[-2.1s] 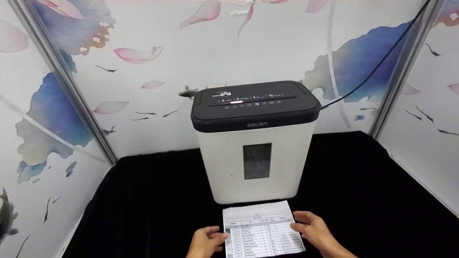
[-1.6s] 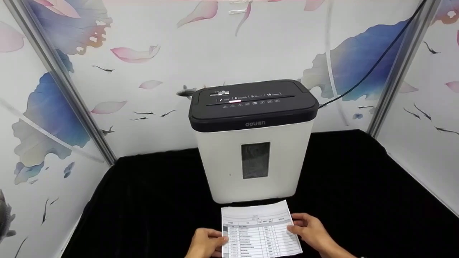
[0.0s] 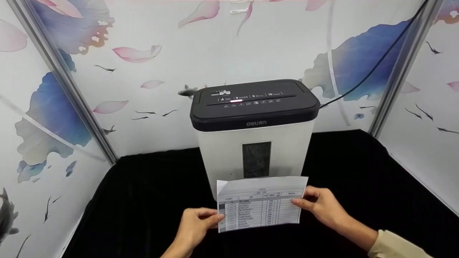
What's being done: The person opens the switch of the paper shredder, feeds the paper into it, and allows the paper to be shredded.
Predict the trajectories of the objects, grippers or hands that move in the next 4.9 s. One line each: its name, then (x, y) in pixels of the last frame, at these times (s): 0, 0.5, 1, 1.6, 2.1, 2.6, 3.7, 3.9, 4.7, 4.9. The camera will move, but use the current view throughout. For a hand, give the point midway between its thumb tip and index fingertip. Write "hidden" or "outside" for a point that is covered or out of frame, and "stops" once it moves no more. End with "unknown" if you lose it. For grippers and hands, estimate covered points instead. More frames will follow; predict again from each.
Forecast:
printed paper sheet: (260, 204) (262, 188) (260, 168) (255, 134) (250, 103) (252, 72) (253, 72) (254, 72) (251, 75) (251, 74)
left hand: (228, 215) (226, 199) (223, 180) (215, 153) (211, 123) (212, 92) (217, 91) (217, 91) (215, 95) (215, 88)
right hand: (294, 199) (295, 184) (297, 163) (301, 135) (299, 102) (297, 72) (296, 71) (296, 73) (293, 75) (293, 78)

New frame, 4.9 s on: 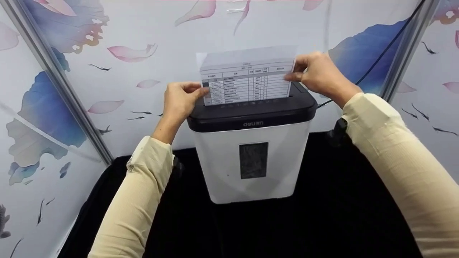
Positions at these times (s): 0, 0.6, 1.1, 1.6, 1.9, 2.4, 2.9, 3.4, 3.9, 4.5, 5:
printed paper sheet: (247, 76) (246, 81) (246, 87) (246, 93) (246, 96) hidden hidden hidden hidden hidden hidden
left hand: (211, 89) (212, 91) (209, 86) (205, 87) (206, 94) (202, 99) (199, 108) (201, 117) (205, 129) (210, 135) (210, 136)
right hand: (289, 80) (286, 83) (289, 80) (290, 78) (292, 85) (290, 86) (280, 86) (267, 86) (245, 87) (227, 91) (224, 96)

